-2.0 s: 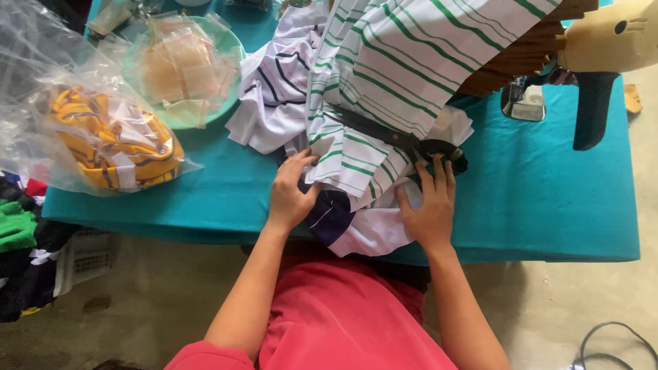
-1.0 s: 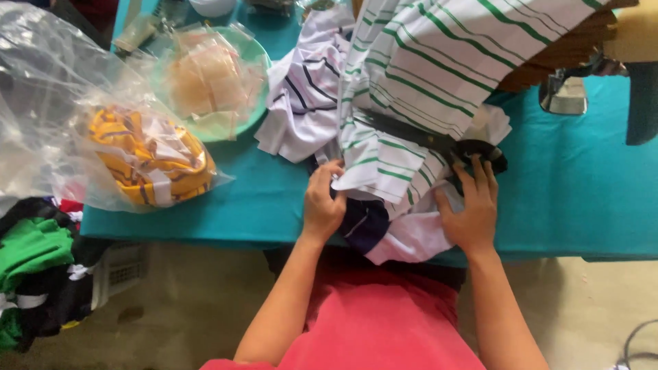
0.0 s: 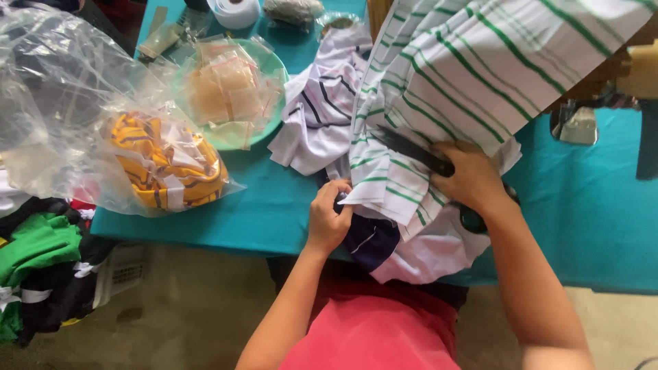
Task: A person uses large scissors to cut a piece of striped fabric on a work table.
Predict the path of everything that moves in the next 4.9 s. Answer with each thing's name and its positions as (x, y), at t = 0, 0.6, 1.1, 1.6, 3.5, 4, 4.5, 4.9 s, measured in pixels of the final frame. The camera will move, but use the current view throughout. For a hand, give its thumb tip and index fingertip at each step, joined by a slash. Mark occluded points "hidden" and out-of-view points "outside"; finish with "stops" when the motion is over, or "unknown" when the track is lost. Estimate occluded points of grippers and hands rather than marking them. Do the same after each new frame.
large black scissors: (440, 165) (478, 183) (535, 187) (544, 200) stops
white fabric with green stripes: (452, 87) (454, 94) (448, 97) (449, 95) (457, 110) (434, 104) (428, 109) (427, 110)
left hand: (354, 194)/(350, 198) (352, 194)/(350, 194) (330, 189)/(342, 177) (353, 191)/(348, 156) (343, 218)/(348, 206) (350, 213)/(351, 223) (331, 205)/(347, 203) (356, 207)/(364, 193)
right hand: (433, 168)/(434, 145) (475, 202)/(469, 177) (526, 194)/(529, 173) (403, 244)/(409, 198) (634, 13)/outside unknown

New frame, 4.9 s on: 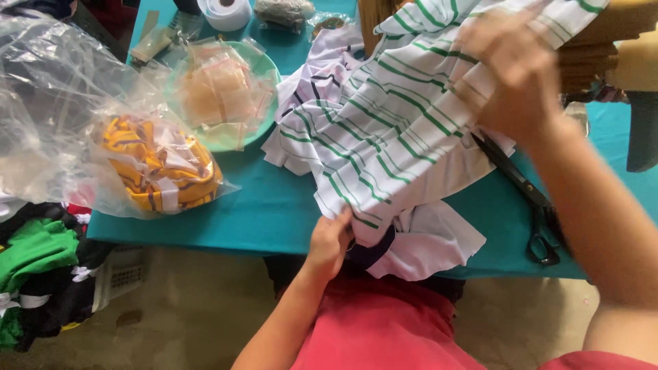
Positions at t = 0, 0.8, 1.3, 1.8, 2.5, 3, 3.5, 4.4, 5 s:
large black scissors: (532, 191) (532, 191) (532, 191) (532, 191) (535, 195) (543, 196) (505, 251) (360, 249) (361, 251)
white fabric with green stripes: (416, 108) (424, 119) (420, 112) (420, 126) (418, 114) (417, 116) (415, 115) (422, 114) (422, 114)
left hand: (348, 206)/(357, 192) (337, 199)/(347, 201) (348, 206)/(351, 181) (371, 239)/(371, 221) (361, 222)/(358, 191) (363, 224)/(355, 193) (365, 235)/(335, 248) (354, 200)/(354, 194) (362, 202)/(362, 197)
right hand: (455, 63)/(460, 36) (452, 143)/(439, 143) (392, 230)/(411, 257) (431, 183)/(443, 161) (535, 208)/(559, 190) (541, 211)/(558, 202) (498, 265)/(489, 245) (380, 266)/(370, 260) (378, 320)/(360, 263)

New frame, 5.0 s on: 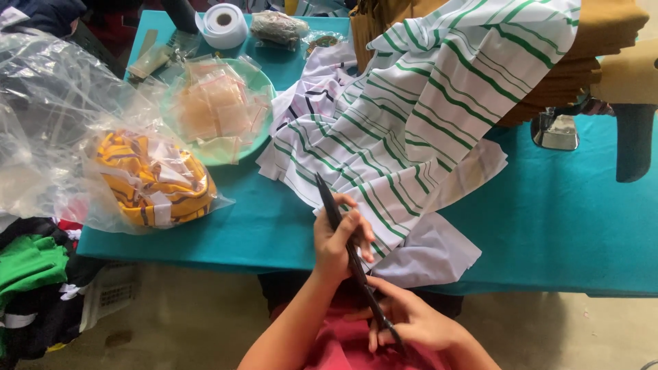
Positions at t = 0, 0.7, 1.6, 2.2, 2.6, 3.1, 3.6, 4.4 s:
large black scissors: (355, 262) (462, 190) (436, 188) (438, 186) (428, 195) (484, 206) (440, 190) (459, 179)
white fabric with green stripes: (411, 125) (415, 121) (416, 122) (418, 123) (418, 129) (418, 137) (392, 129) (404, 129)
left hand: (356, 213)/(356, 209) (360, 234)/(340, 242) (349, 227)/(358, 223) (373, 244)/(369, 221) (388, 266)/(380, 231) (315, 182)/(315, 164) (285, 139)/(290, 137) (318, 212)/(361, 204)
right hand: (374, 334)/(355, 276) (433, 233)/(456, 203) (412, 233)/(430, 211) (407, 233)/(428, 213) (411, 239)/(416, 221) (429, 264)/(428, 263) (387, 235)/(404, 210) (392, 225)/(413, 203)

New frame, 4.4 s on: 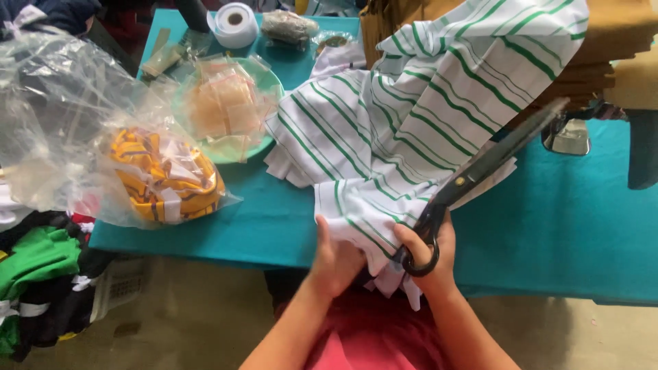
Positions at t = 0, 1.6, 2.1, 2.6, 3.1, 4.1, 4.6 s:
large black scissors: (465, 180) (488, 76) (479, 127) (405, 121) (398, 123) (411, 118) (454, 78)
white fabric with green stripes: (411, 128) (386, 65) (359, 109) (360, 103) stops
left hand: (323, 209)/(365, 202) (312, 69)/(324, 72) (326, 181)/(314, 166) (359, 186)/(349, 161) (361, 184)/(350, 163) (353, 170)/(347, 151) (338, 149)/(336, 145)
right hand: (396, 224)/(418, 202) (448, 107)/(465, 96) (456, 197)/(454, 154) (378, 182)/(404, 141) (377, 181)/(402, 143) (374, 177)/(413, 139) (425, 133)/(451, 88)

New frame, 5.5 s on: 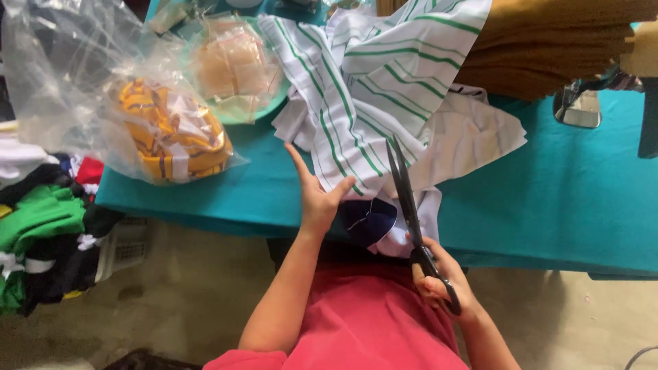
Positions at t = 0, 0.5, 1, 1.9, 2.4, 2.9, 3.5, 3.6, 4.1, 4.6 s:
large black scissors: (412, 221) (420, 248) (431, 227) (430, 220) (420, 244) (411, 254) (401, 248) (400, 245) (389, 234) (390, 233)
left hand: (352, 177)/(292, 141) (371, 194)/(367, 156) (366, 178)/(350, 134) (354, 173)/(355, 155) (354, 177)/(370, 168) (361, 165)/(358, 153) (358, 165)/(342, 125) (359, 167)/(344, 127) (363, 178)/(349, 134) (372, 187)/(359, 136)
right hand: (426, 281)/(408, 239) (439, 312)/(417, 262) (448, 291)/(429, 241) (456, 280)/(430, 236) (460, 305)/(424, 262) (452, 317)/(416, 270) (437, 307)/(401, 262) (435, 305)/(397, 260) (408, 296)/(388, 246) (399, 297)/(386, 245)

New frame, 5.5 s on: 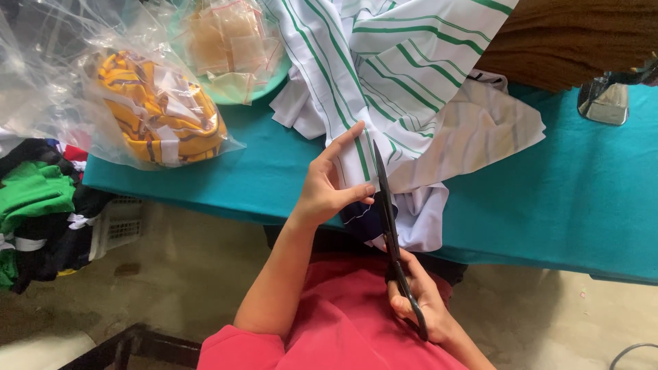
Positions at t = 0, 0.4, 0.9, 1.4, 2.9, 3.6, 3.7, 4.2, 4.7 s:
left hand: (376, 188)/(364, 128) (371, 175)/(365, 129) (374, 173)/(369, 125) (384, 184)/(369, 120) (379, 184)/(367, 126) (377, 182)/(362, 121) (376, 184)/(360, 121) (379, 189)/(358, 122) (373, 182)/(359, 124)
right hand: (392, 299)/(385, 246) (389, 297)/(387, 245) (394, 300)/(386, 246) (396, 301)/(384, 240) (381, 288)/(384, 237) (387, 296)/(381, 238) (386, 297)/(380, 238) (383, 290)/(380, 238) (378, 286)/(380, 236)

